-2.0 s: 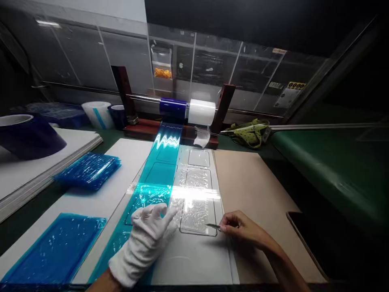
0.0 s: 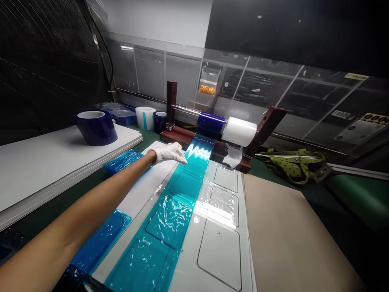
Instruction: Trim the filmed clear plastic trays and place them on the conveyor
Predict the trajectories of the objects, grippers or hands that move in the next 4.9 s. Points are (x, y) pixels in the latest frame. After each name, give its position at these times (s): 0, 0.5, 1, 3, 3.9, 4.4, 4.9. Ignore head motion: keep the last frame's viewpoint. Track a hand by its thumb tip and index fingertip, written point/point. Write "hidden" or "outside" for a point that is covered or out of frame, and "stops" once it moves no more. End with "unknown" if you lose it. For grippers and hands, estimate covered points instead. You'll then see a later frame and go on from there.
utility knife: hidden hidden (157, 249) hidden (209, 209) (210, 261) outside
clear filmed plastic tray: (193, 169) (187, 183) stops
blue filmed plastic tray: (141, 266) (141, 266) (137, 277) (92, 235) (92, 230) stops
blue filmed plastic tray: (170, 217) (170, 217) (170, 217) (170, 217) (170, 217) (169, 222) (174, 262)
left hand: (187, 162)/(182, 159) (171, 153)/(167, 143) (126, 254)/(125, 249) (72, 222)/(70, 212) (161, 201)/(161, 199) (173, 269)/(168, 209) (154, 278)/(173, 236)

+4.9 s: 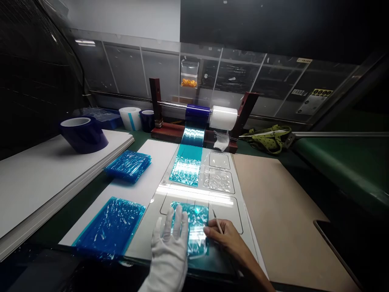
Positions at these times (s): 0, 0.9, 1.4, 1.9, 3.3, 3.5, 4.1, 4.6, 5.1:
utility knife: (220, 229) (250, 230) (265, 230) (265, 230) (265, 230) (265, 230) (265, 230) (269, 196) (252, 188)
blue filmed plastic tray: (190, 229) (112, 221) hidden hidden hidden hidden hidden hidden hidden
stack of blue filmed trays: (111, 230) (111, 230) (111, 230) (97, 235) (178, 220) (152, 216) (112, 212) stops
left hand: (176, 245)/(185, 210) (107, 207)/(105, 204) (97, 224)/(75, 216) (96, 256)/(52, 254) (164, 225)/(156, 208) (132, 203)/(130, 191) (103, 194)/(88, 182) (226, 199)/(223, 174) (222, 183)/(225, 176)

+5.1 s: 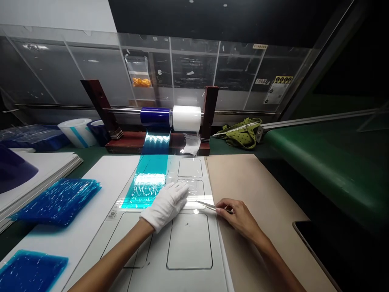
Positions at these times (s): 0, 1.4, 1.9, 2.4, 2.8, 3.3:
utility knife: (216, 208) (248, 226) stops
clear plastic tray: hidden outside (387, 168) hidden hidden hidden
right hand: (218, 208)/(214, 212) outside outside unknown

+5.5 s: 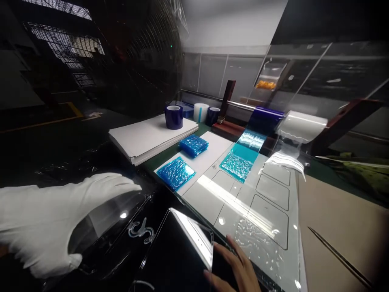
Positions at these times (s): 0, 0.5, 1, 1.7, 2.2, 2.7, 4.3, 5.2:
utility knife: (342, 260) (342, 260) (342, 260) (342, 260) (342, 260) (342, 260) (352, 250) (260, 275)
clear plastic tray: hidden hidden (160, 226) (191, 217) (207, 215) (217, 222) hidden (236, 270)
clear plastic tray: hidden hidden (220, 259) (246, 255) (270, 254) (275, 250) (324, 206) (324, 206)

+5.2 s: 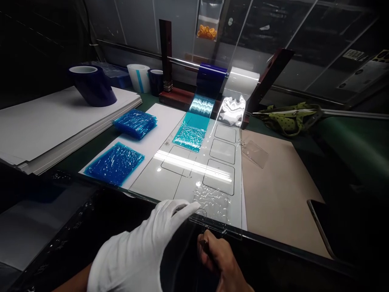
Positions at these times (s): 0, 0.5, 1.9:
utility knife: (205, 243) (237, 248) (284, 187)
clear plastic tray: (185, 247) (215, 237) (208, 205)
left hand: outside/(193, 205) (210, 283)/(234, 202) (197, 174)/(242, 190)
right hand: outside/(206, 267) outside/(222, 263) (215, 224)/(230, 174)

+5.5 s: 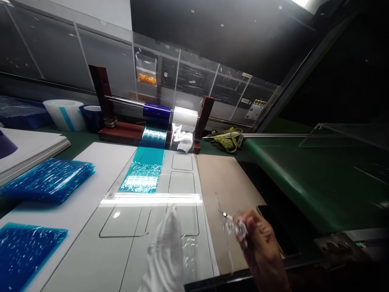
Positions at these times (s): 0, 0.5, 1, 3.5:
utility knife: (230, 217) (230, 217) (230, 217) (226, 267)
clear plastic tray: (224, 231) (186, 279) (178, 281) hidden
right hand: (244, 219)/(237, 229) (224, 243)/(204, 244) (200, 258)/(196, 271) (227, 262)/(217, 267)

